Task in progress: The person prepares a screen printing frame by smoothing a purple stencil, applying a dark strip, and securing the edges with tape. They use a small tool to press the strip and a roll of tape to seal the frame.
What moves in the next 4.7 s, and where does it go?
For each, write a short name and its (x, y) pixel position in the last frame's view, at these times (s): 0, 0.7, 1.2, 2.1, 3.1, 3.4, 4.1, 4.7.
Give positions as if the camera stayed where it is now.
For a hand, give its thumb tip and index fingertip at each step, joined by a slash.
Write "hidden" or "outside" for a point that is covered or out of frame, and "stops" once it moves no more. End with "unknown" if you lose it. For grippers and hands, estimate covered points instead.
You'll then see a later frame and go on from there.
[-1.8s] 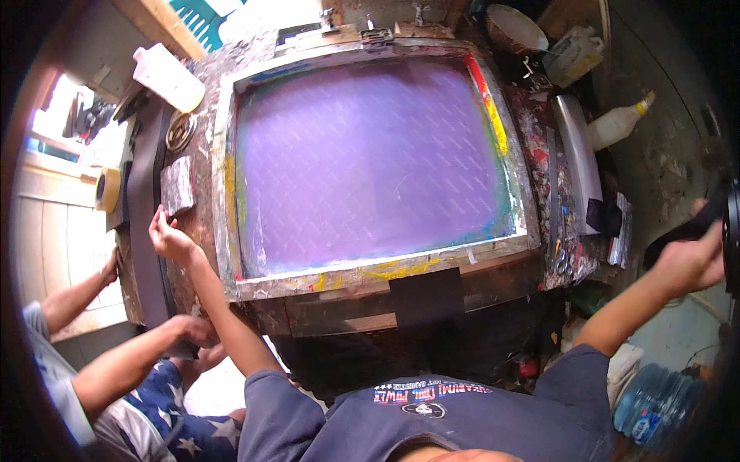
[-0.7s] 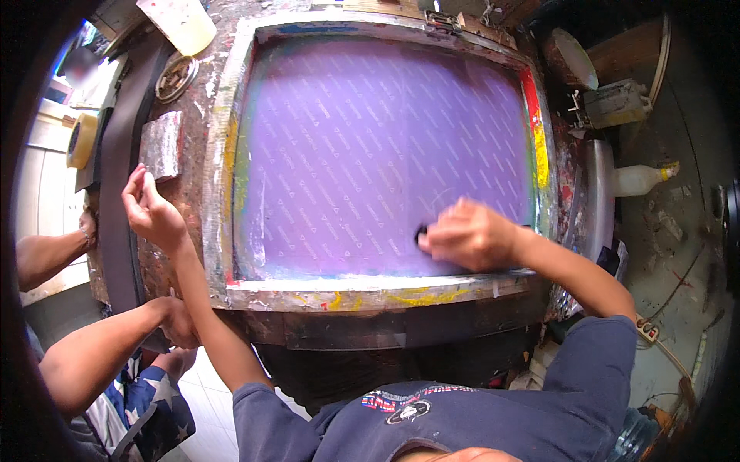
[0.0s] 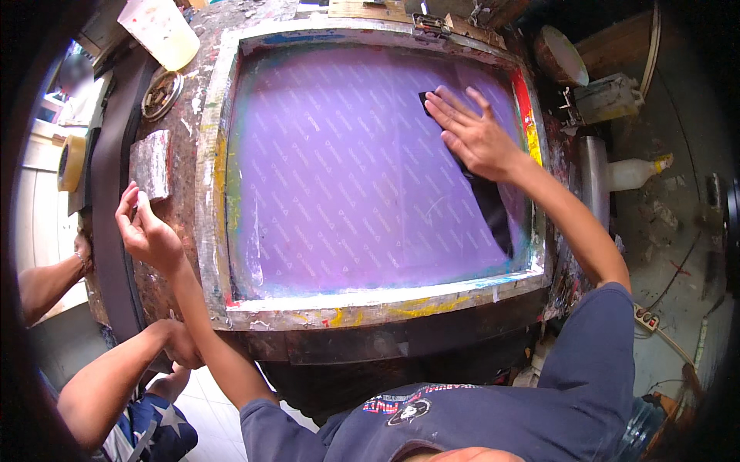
black fabric strip: (476, 179) (453, 176) (431, 227) (470, 111) (417, 122) (406, 124) (437, 275) (534, 315)
left hand: (139, 198)/(136, 190) (145, 194)/(143, 184) (153, 197)/(147, 184) (158, 188)/(153, 177) (147, 188)/(140, 180) (141, 199)/(133, 191) (337, 277)/(356, 228) (362, 355)/(470, 285)
right hand: (441, 202)/(414, 179) (431, 149)/(413, 116) (416, 207)/(393, 160) (463, 136)/(459, 104) (417, 126)/(411, 101) (408, 145)/(397, 119) (457, 294)/(441, 281) (490, 361)/(500, 327)

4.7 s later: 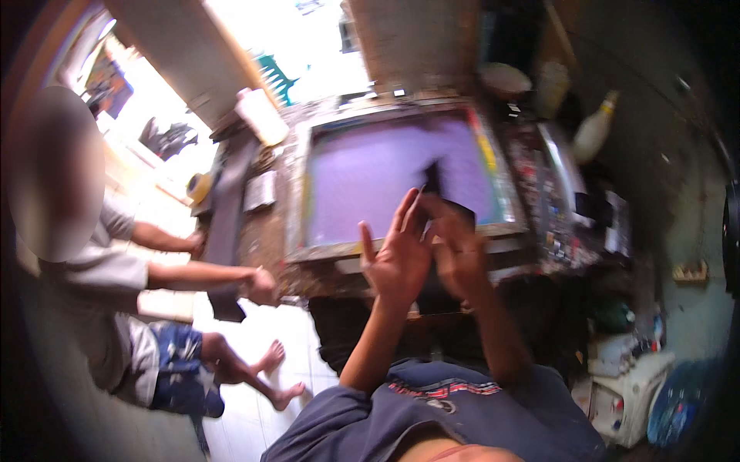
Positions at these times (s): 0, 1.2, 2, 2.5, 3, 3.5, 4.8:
black fabric strip: (439, 194) (381, 252) (364, 278) (377, 291) (372, 289) (382, 287) (369, 301)
left hand: (352, 226)/(404, 193) (345, 238)/(362, 197) (326, 255)/(344, 224) (338, 259)/(341, 229) (336, 259)/(345, 230) (347, 262)/(357, 232) (335, 268)/(359, 230)
right hand: (426, 231)/(423, 206) (375, 276)/(379, 262) (371, 280)/(372, 271) (365, 289)/(368, 283) (360, 295)/(367, 284) (372, 286)/(374, 283) (376, 314)/(365, 298)

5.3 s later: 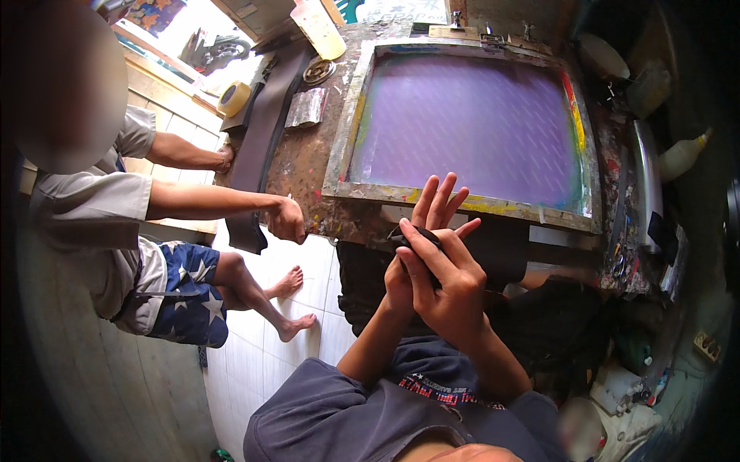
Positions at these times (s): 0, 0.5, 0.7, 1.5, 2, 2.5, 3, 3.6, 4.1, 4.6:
black fabric strip: (414, 243) (418, 267) (422, 263) (455, 234) (482, 238) (474, 245) (448, 281) (470, 288) (484, 277) (498, 274)
right hand: (408, 255)/(404, 225) (409, 284)/(404, 261) (428, 275)/(427, 247) (454, 248)/(452, 220) (478, 247)/(480, 222) (478, 236)/(473, 215) (449, 304)/(436, 279) (471, 303)/(463, 290) (486, 294)/(481, 281) (491, 281)/(486, 261)

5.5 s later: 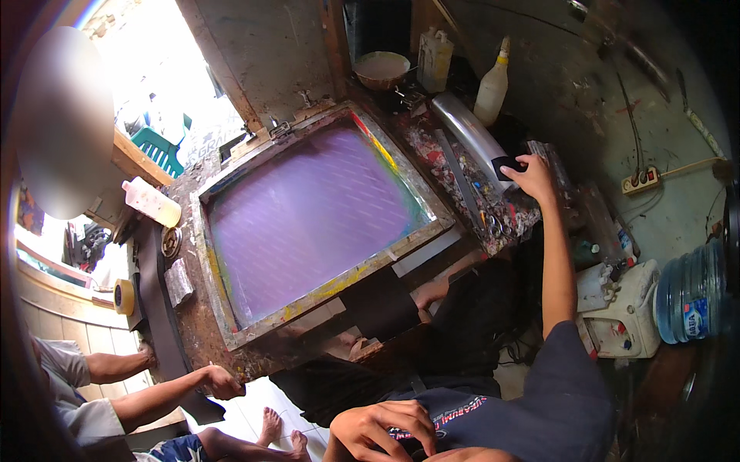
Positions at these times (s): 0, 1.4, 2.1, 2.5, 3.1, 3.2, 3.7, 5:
yellowish roll of packing tape: (124, 297) (124, 297) (119, 297) (139, 239) (365, 363) (363, 363) (330, 339) (311, 304)
left hand: outside/(405, 461) (207, 242)/(205, 234) (130, 283)/(122, 292) (148, 238)/(142, 250) (394, 397)/(376, 376) (391, 398)/(373, 376) (374, 367)/(346, 342) (354, 331)/(328, 315)
right hand: (505, 166)/(517, 159) (482, 329)/(482, 309) (478, 328)/(481, 309) (477, 315)/(475, 305) (370, 348)/(364, 320) (359, 354)/(353, 325) (330, 324)/(322, 303) (313, 292)/(309, 274)

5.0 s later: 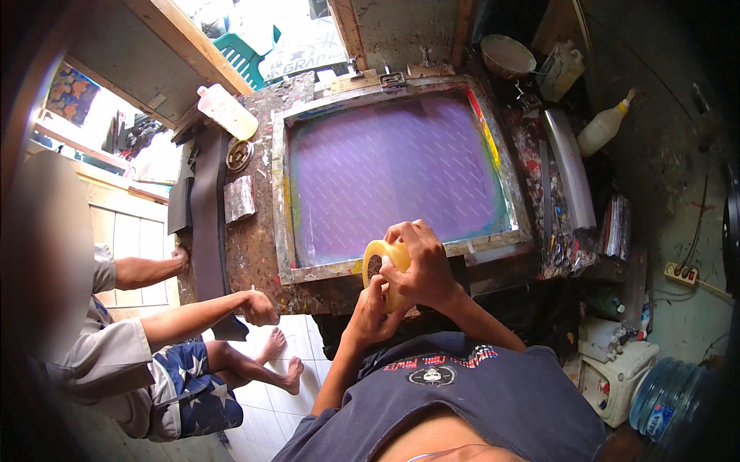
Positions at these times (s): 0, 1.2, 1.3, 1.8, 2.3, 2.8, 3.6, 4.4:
yellowish roll of packing tape: (387, 273) (389, 302) (401, 325) (419, 362) (392, 303) (344, 240) (252, 281) (234, 219)
strip of clear tape: hidden hidden hidden hidden hidden hidden (430, 243) (411, 210)
left hand: (411, 304)/(393, 282) (397, 320)/(379, 310) (404, 341)/(387, 328) (426, 381)/(411, 361) (420, 331)/(395, 307) (364, 251)/(349, 249) (287, 306)/(250, 306) (261, 225)/(229, 228)
right hand: (390, 260)/(392, 242) (419, 304)/(420, 289) (430, 318)/(430, 307) (445, 340)/(439, 344) (444, 301)/(439, 295) (353, 210)/(355, 209) (582, 125)/(581, 136) (587, 161)/(584, 155)

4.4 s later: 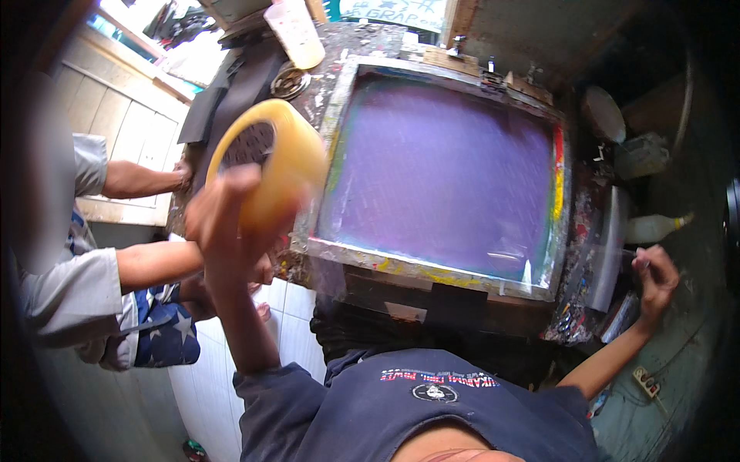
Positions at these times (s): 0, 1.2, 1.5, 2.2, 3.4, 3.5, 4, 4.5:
yellowish roll of packing tape: (266, 170) (260, 119) stops
strip of clear tape: (486, 245) (466, 117) (443, 148) (441, 165) (436, 169) (436, 172) (437, 174) (439, 178)
left hand: (301, 191)/(254, 179) (427, 230)/(429, 217) (418, 241)/(416, 242) (426, 251)/(422, 257) (427, 257)/(418, 255) (426, 259)/(417, 252) stops
right hand: (635, 259)/(636, 253) (496, 32)/(486, 27) (462, 64)/(454, 56) (452, 79)/(454, 75) (446, 86)/(448, 81) (447, 88)/(447, 83) (451, 90)/(447, 89) (450, 94)/(446, 92)

